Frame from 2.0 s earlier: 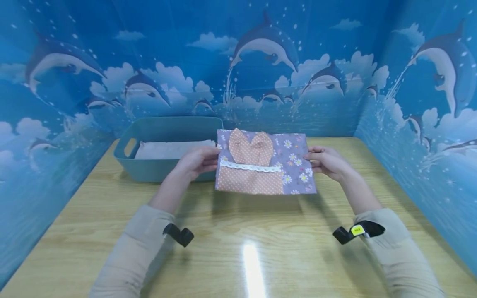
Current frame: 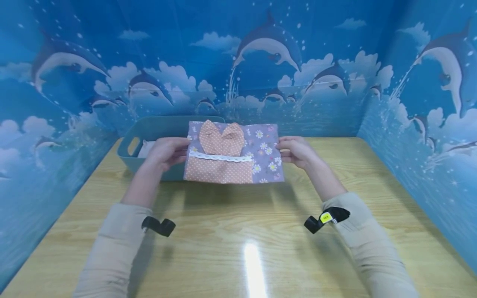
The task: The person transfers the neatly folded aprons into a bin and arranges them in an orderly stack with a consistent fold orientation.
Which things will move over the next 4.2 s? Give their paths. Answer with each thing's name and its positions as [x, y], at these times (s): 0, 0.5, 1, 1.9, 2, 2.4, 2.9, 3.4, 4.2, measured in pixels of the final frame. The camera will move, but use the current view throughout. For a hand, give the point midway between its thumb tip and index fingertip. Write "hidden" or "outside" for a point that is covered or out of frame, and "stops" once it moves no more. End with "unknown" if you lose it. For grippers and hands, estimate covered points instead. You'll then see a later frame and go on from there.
folded purple floral apron with pink bunny-ear pocket: [233, 151] [229, 149] [221, 146] [204, 145] [202, 144] [198, 142] [190, 140] [184, 137] [175, 134]
left hand: [189, 142] [184, 139] [175, 136] [158, 134] [156, 134] [154, 132] [147, 129] [141, 125] [132, 119]
right hand: [274, 144] [271, 141] [263, 137] [244, 132] [243, 131] [238, 130] [231, 127] [224, 125] [216, 123]

